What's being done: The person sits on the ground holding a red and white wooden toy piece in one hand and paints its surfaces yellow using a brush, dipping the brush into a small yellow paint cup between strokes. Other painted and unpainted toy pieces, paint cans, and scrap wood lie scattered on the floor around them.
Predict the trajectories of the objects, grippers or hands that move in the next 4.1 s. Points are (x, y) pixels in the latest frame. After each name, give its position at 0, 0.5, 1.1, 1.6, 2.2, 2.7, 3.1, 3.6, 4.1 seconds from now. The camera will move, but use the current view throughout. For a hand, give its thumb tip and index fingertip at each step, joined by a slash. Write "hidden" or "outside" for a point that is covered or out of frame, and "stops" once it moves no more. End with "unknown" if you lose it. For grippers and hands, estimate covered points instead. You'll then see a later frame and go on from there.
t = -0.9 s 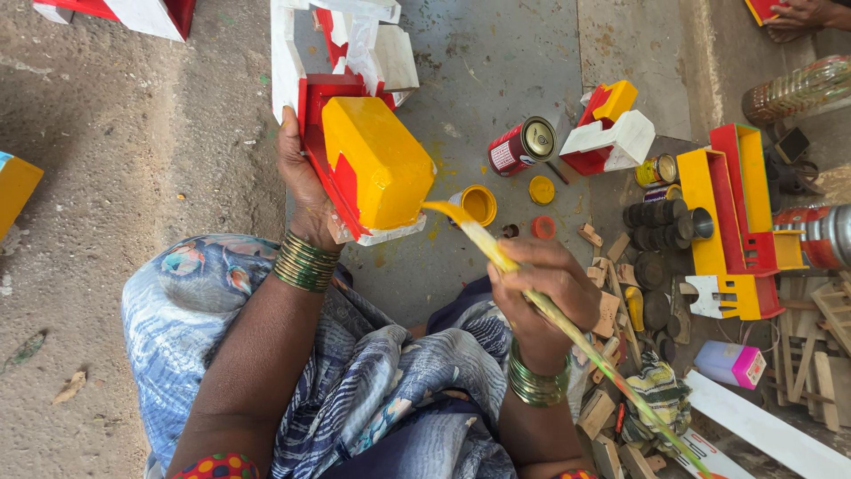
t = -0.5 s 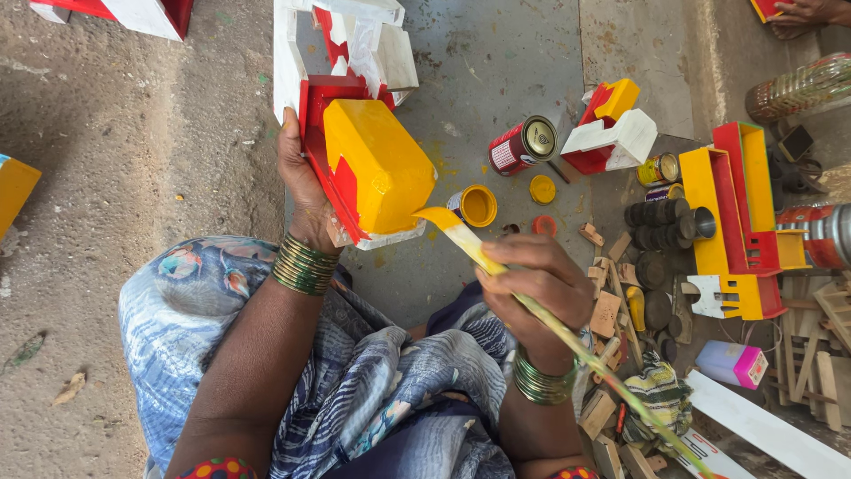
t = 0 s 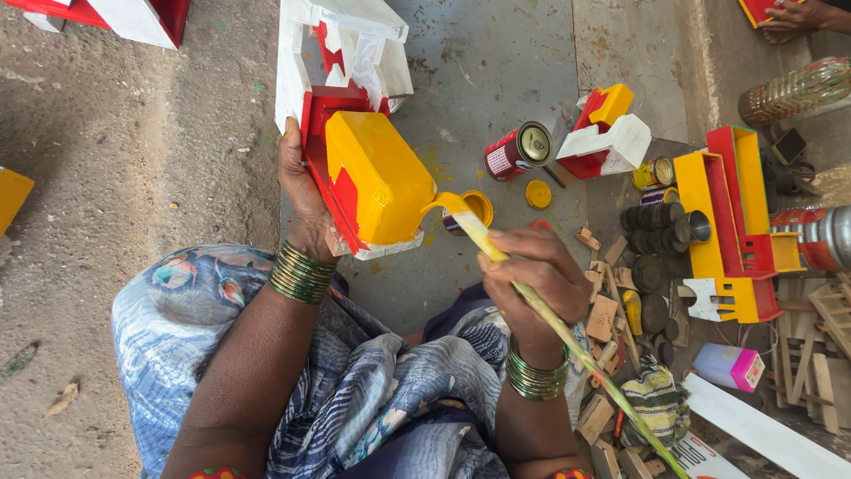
long paintbrush with yellow tip: (548, 314) (505, 337) (540, 326) (544, 331) (537, 336) (541, 343) (577, 329) (532, 340) (532, 338)
left hand: (284, 122)/(345, 99) (294, 119)/(353, 99) (290, 120)/(355, 96) (279, 123)/(372, 105) (270, 122)/(374, 102) (271, 118)/(378, 102) (276, 114)/(363, 97) (275, 112)/(344, 85) (278, 116)/(347, 87)
right hand: (477, 258)/(496, 266) (438, 283)/(460, 285) (475, 270)/(501, 276) (490, 276)/(514, 285) (487, 296)/(514, 304) (484, 300)/(511, 306) (539, 295)/(566, 300) (463, 307)/(492, 309) (462, 298)/(485, 302)

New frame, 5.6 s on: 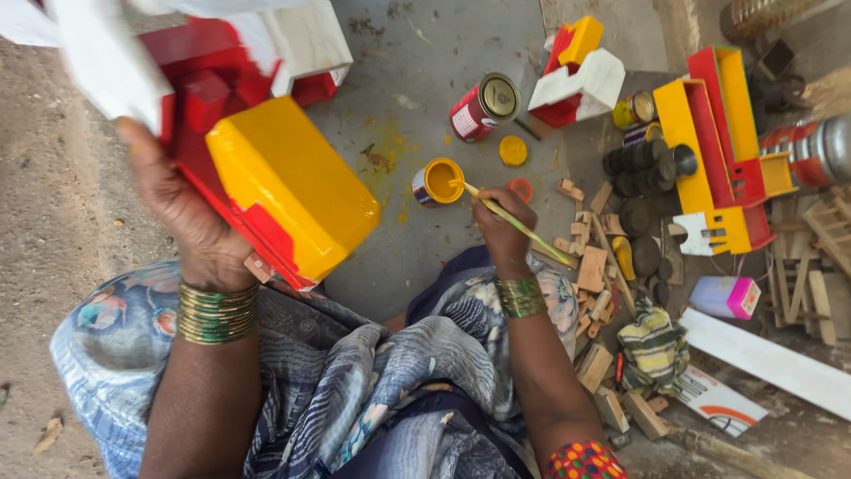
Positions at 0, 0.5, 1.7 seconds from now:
red, white and yellow wooden toy truck: (233, 133) (216, 120) (246, 113)
long paintbrush with yellow tip: (512, 221) (485, 202) (576, 246)
left hand: (117, 127)/(194, 88) (111, 120)/(188, 93) (141, 109)/(220, 68)
right hand: (470, 188)/(478, 185) (449, 173)/(454, 166) (519, 209)/(536, 200)

